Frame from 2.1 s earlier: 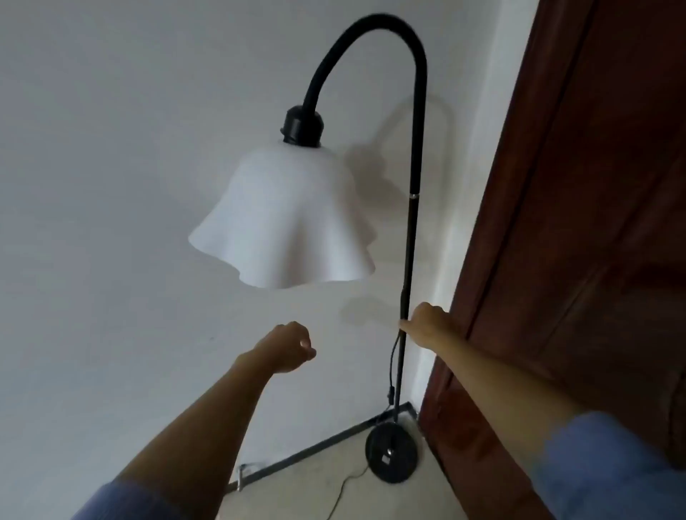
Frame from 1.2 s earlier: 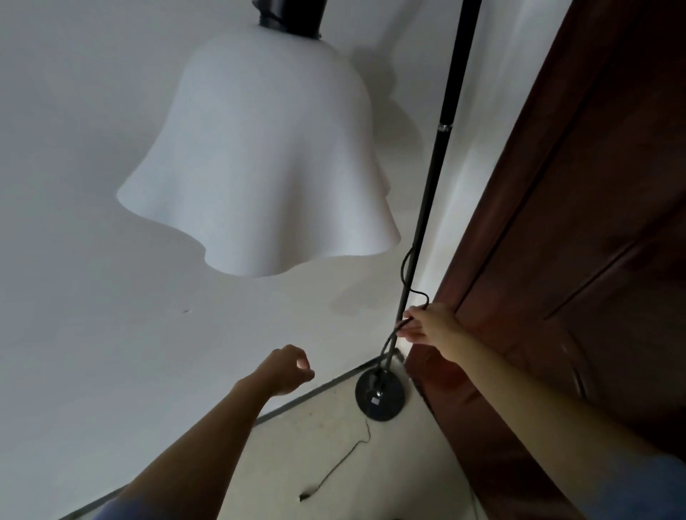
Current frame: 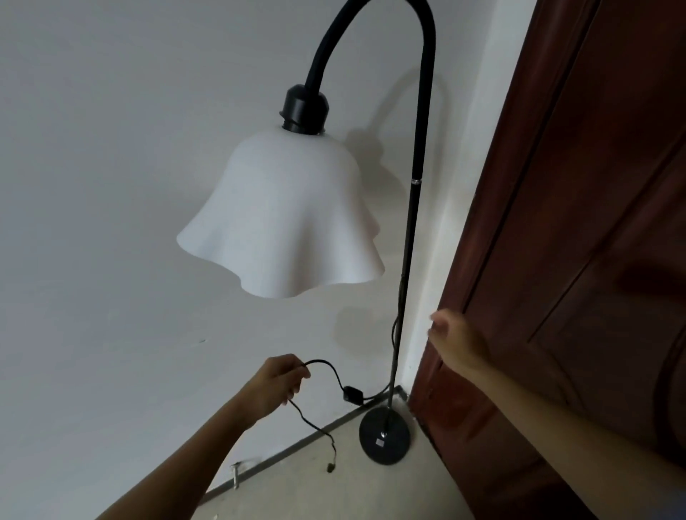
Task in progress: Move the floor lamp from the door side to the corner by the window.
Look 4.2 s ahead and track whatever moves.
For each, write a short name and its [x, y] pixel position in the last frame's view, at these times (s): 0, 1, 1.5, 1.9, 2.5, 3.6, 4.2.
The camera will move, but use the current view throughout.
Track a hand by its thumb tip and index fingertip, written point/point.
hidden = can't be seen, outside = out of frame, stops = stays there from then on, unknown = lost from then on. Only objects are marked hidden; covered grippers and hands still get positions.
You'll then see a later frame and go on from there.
black floor lamp with white shade: [415, 191] [415, 191] [415, 191] [415, 191] [415, 191] [232, 245] hidden
black power cord with switch: [334, 372] [390, 309] [382, 274] [347, 354] [347, 398] [329, 496] outside
left hand: [300, 373]/[307, 383] [284, 394]/[283, 418] [299, 363]/[307, 377] [308, 361]/[311, 378] [320, 369]/[295, 386] [221, 519]/outside unknown
right hand: [429, 334]/[428, 324] [492, 268]/[478, 272] [427, 337]/[437, 319] [362, 360]/[365, 359] [405, 299]/[411, 297] [232, 294]/[278, 314] outside

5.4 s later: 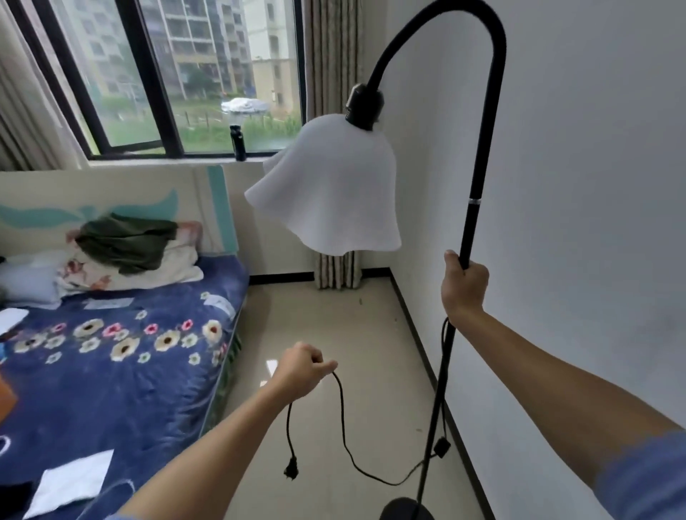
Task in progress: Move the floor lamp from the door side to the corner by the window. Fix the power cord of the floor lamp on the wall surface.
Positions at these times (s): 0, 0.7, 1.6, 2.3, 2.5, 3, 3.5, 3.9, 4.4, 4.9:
black floor lamp with white shade: [473, 211] [421, 151] [396, 125] [389, 136] [387, 139] [384, 142] [367, 226] stops
black power cord with switch: [364, 472] [353, 256] [346, 190] [354, 179] [354, 180] [352, 186] [348, 193] [370, 219] [380, 270] [403, 272]
left hand: [334, 362]/[312, 375] [340, 221]/[329, 222] [337, 177]/[330, 175] [345, 170]/[341, 167] [345, 171]/[340, 168] [344, 176]/[340, 173] [346, 191]/[344, 189] [359, 215]/[360, 214] [369, 267]/[371, 269] [383, 285]/[384, 286]
right hand: [449, 251]/[458, 279] [404, 169]/[409, 177] [381, 134]/[382, 137] [377, 135]/[379, 138] [376, 137]/[378, 140] [370, 143]/[372, 150] [377, 184]/[383, 189] [394, 217]/[395, 221] [397, 271]/[398, 273] [401, 283]/[400, 283]

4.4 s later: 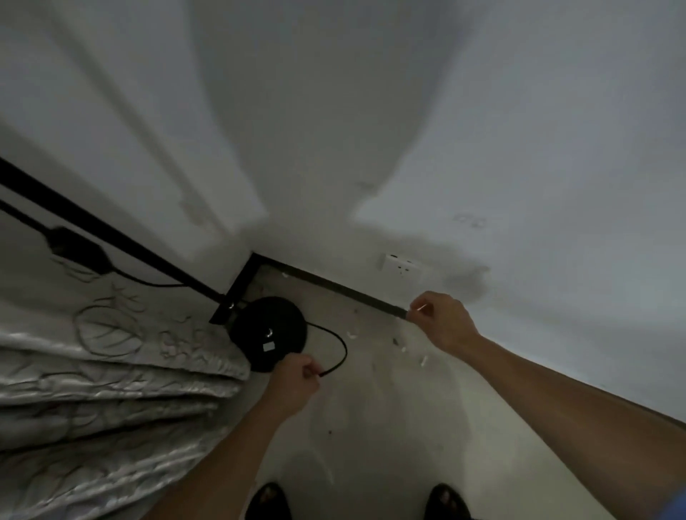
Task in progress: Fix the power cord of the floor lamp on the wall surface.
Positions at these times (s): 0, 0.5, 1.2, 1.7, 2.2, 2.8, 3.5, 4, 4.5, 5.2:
black power cord with switch: [345, 348] [341, 260] [361, 219] [345, 240] [352, 199] [359, 192] [385, 202] [403, 206] [423, 211] [432, 198]
left hand: [312, 380]/[321, 376] [328, 326]/[331, 325] [326, 305]/[328, 295] [328, 216]/[335, 234] [337, 203]/[336, 206] [330, 188]/[329, 194] [409, 204]/[400, 222] [439, 211]/[429, 223] [456, 219]/[428, 218] [458, 215]/[431, 214]
right hand: [408, 312]/[411, 313] [375, 293]/[376, 296] [379, 260]/[372, 281] [364, 263]/[363, 268] [373, 182]/[384, 179] [398, 238]/[398, 241] [456, 251]/[455, 254] [483, 234]/[485, 242] [483, 215]/[486, 220] [480, 252]/[482, 258]

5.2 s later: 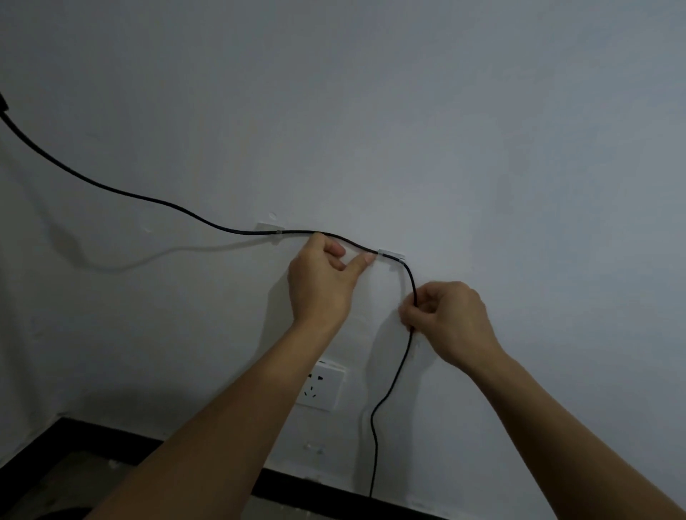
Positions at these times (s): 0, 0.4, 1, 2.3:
left hand: [373, 250]/[344, 256] [389, 413]/[405, 401] [392, 422]/[391, 454] [387, 422]/[391, 451]
right hand: [403, 306]/[408, 313] [433, 328]/[439, 337] [418, 348]/[415, 337] [413, 361]/[411, 371]

